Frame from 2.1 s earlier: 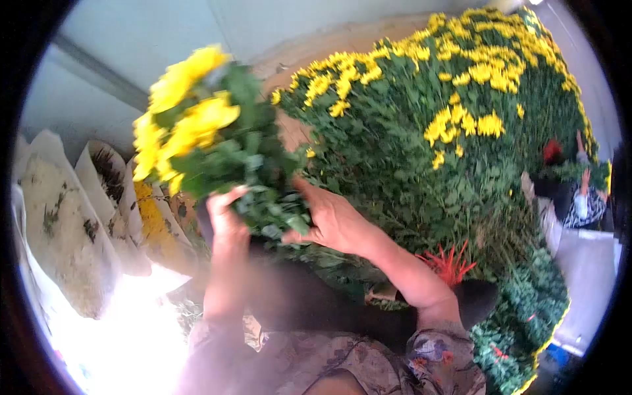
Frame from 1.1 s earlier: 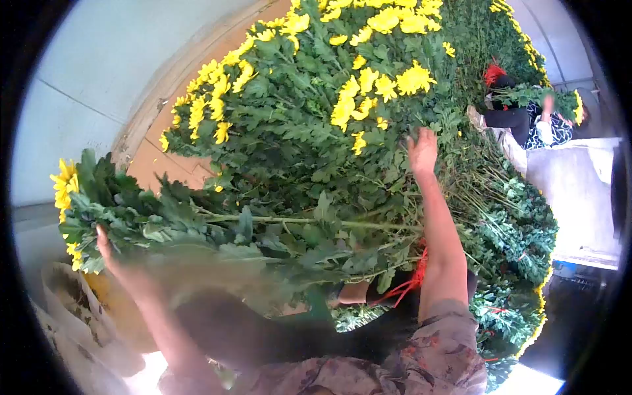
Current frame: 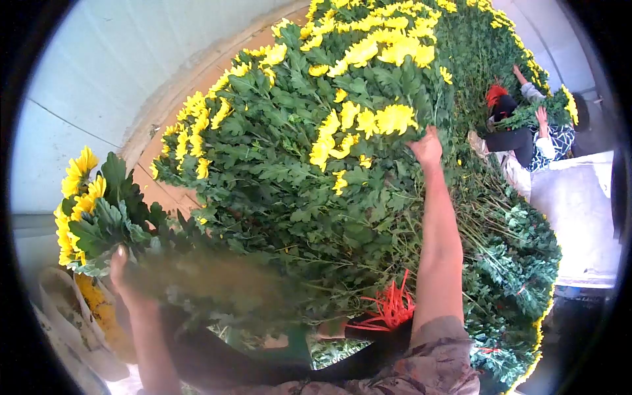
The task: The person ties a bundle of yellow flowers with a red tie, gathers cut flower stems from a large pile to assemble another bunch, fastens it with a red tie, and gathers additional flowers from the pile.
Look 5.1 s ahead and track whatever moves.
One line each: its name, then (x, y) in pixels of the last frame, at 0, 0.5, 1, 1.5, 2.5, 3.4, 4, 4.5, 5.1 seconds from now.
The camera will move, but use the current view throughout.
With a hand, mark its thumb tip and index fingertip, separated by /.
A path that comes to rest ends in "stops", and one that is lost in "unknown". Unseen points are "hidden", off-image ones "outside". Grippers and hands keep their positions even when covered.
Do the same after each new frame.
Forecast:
bunch of yellow flowers: (143, 227) (139, 236) (131, 250) (127, 248) (126, 255) (134, 245) (143, 232) (141, 232) (145, 247)
handful of yellow flower stems: (415, 94) (410, 114) (339, 101) (369, 106) (340, 125) (441, 112) (415, 100) (385, 155) (374, 158)
left hand: (116, 248)/(132, 227) (117, 255)/(133, 234) (117, 262)/(126, 242) (115, 263)/(123, 241) (116, 264)/(127, 248) (117, 263)/(130, 241) (123, 249)/(138, 230) (124, 254)/(139, 235) (124, 257)/(134, 239)
right hand: (405, 144)/(426, 122) (421, 177)/(429, 162) (349, 163)/(365, 132) (386, 138)/(399, 126) (352, 186)/(364, 145) (448, 160)/(460, 144) (410, 125)/(424, 115) (406, 189)/(410, 166) (390, 194)/(389, 175)

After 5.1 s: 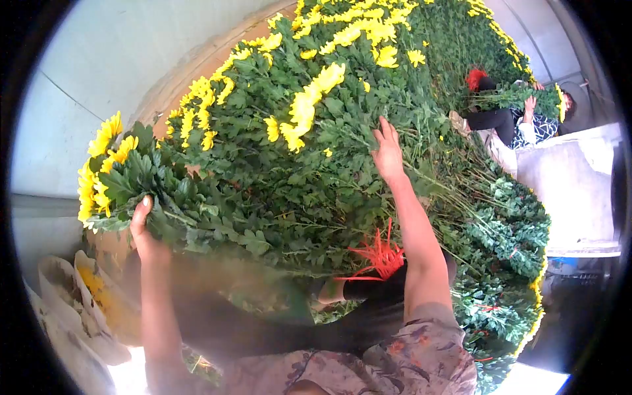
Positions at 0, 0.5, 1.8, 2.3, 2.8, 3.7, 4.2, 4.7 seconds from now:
bunch of yellow flowers: (163, 193) (154, 181) (122, 208) (102, 226) hidden (324, 294) (320, 288) (339, 312)
left hand: (144, 199)/(152, 188) (151, 195)/(160, 181) (122, 229)/(128, 208) (120, 247)/(120, 214) unknown
right hand: (375, 151)/(373, 134) (397, 166)/(394, 137) (170, 260)/(152, 209) (135, 292)/(116, 219) unknown

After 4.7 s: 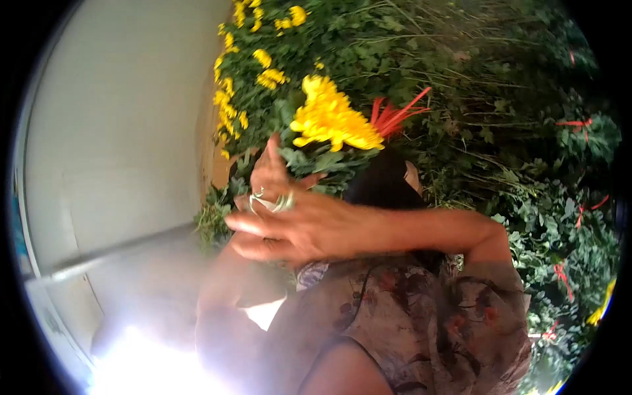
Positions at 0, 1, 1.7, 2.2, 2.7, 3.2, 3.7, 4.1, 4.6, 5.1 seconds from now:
bunch of yellow flowers: (316, 153) (309, 140) (254, 111) (250, 125) (304, 166) (314, 162) (300, 168) stops
red tie: hidden hidden (429, 95) (355, 118) (263, 156) (259, 160) (289, 127) (283, 154) (301, 166) (302, 170)
left hand: (315, 175)/(273, 132) (301, 213)/(287, 186) (259, 190)/(255, 152) (234, 203)/(241, 154) (318, 179)/(302, 162) (309, 163)/(311, 152) (300, 171)/(288, 159) (278, 148)/(293, 163) (292, 155)/(285, 150) (286, 167)/(273, 172)
right hand: (284, 256)/(250, 237) (277, 198)/(279, 183) (423, 91)/(416, 100) (310, 164)/(302, 153) (267, 154)/(277, 158) (260, 163)/(261, 157) (289, 133)/(289, 143) (295, 171)/(289, 145) (301, 148)/(299, 145) (329, 172)/(326, 167)

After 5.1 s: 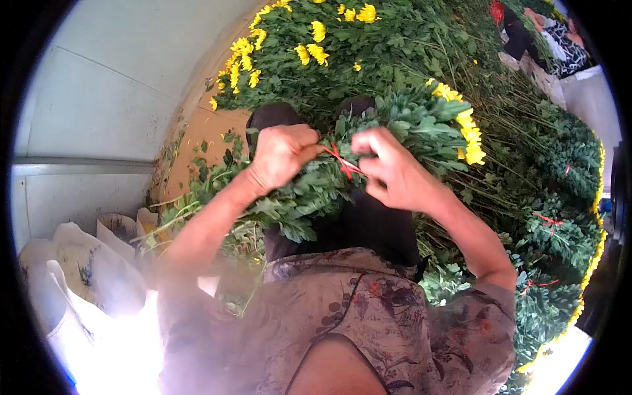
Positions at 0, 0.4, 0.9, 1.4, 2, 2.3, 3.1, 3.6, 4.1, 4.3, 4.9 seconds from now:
bunch of yellow flowers: (341, 163) (349, 163) (353, 161) (353, 159) (352, 159) (353, 161) (341, 165) (328, 168) (326, 147) (319, 147) (320, 158)
red tie: (342, 162) (345, 158) (352, 161) (348, 148) (346, 160) (351, 160) (347, 165) (385, 149) (485, 111) (477, 124) (490, 138)
left hand: (321, 151)/(305, 149) (339, 125)/(329, 145) (350, 172)/(352, 164) (344, 155)/(341, 142) (338, 162)/(345, 159) (337, 154)/(339, 151) (319, 179)/(325, 171) (239, 233)/(212, 190) (203, 202)/(175, 185) (187, 184)/(169, 182) (151, 202)/(161, 196)
right hand: (370, 177)/(373, 172) (357, 175)/(356, 175) (361, 153)/(356, 164) (354, 159)/(358, 162) (355, 165)/(358, 157) (353, 166)/(357, 163) (384, 159)/(391, 157) (378, 151)/(350, 151) (469, 109)/(452, 99) (459, 122)/(454, 112) (478, 134)/(463, 126)

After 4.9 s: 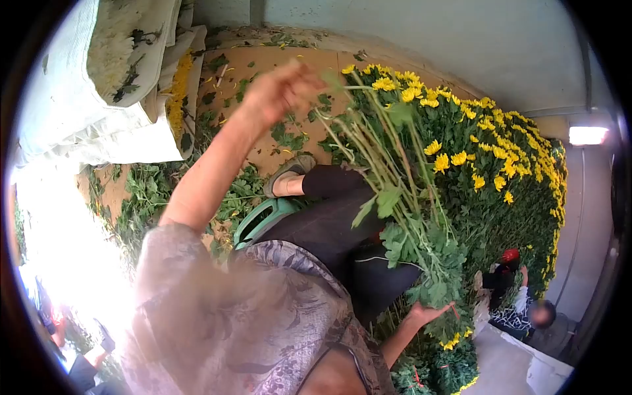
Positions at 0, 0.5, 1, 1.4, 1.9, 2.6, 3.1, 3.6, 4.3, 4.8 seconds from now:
bunch of yellow flowers: (425, 242) (438, 254) (435, 286) (426, 273) (445, 281) (438, 273) (439, 283) (446, 281) (454, 363) (394, 370)
red tie: (455, 310) (457, 315) (446, 295) (451, 300) (449, 327) (445, 321) (443, 328) (445, 323) outside (412, 389)
left hand: (311, 79)/(319, 90) (355, 89)/(351, 96) (407, 78)/(393, 84) outside (416, 61)/(431, 51) (425, 63)/(417, 62) (397, 117)/(405, 115) (479, 70)/(478, 80) outside (376, 45)/(371, 46)
right hand: (455, 304)/(448, 291) (456, 304)/(451, 289) (445, 294)/(434, 280) (452, 297)/(446, 284) (447, 319)/(442, 306) (443, 314)/(433, 304) (439, 320)/(436, 309) (441, 311)/(436, 295) (469, 387)/(464, 375) (412, 384)/(404, 386)

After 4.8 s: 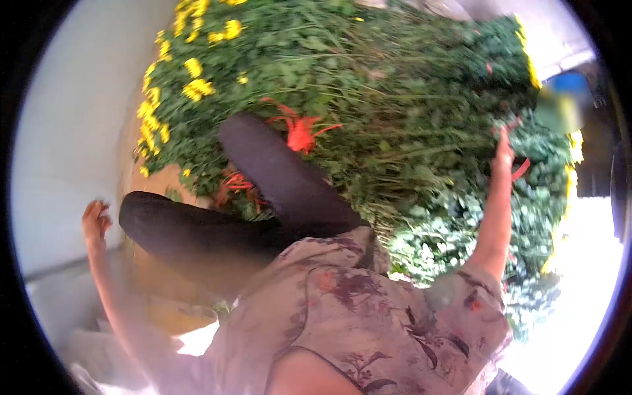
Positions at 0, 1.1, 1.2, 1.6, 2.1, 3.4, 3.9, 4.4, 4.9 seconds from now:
bunch of yellow flowers: hidden (226, 70) (208, 59) (137, 98) (136, 134) (129, 158) (133, 142) (130, 137) (139, 117)
left hand: (97, 201)/(101, 199) (200, 124)/(199, 120) (198, 111)/(197, 107) (136, 91)/(141, 86) (138, 122)/(142, 123) (125, 153)/(131, 150) (128, 140)/(134, 143) (137, 133)/(141, 130) (147, 114)/(149, 115)
right hand: (501, 128)/(503, 134) (236, 51)/(230, 38) (216, 42)/(212, 27) (143, 97)/(147, 84) (245, 81)/(236, 71) (204, 143)/(205, 137) (151, 130)/(152, 123) (147, 140)/(147, 130) (251, 28)/(250, 16)

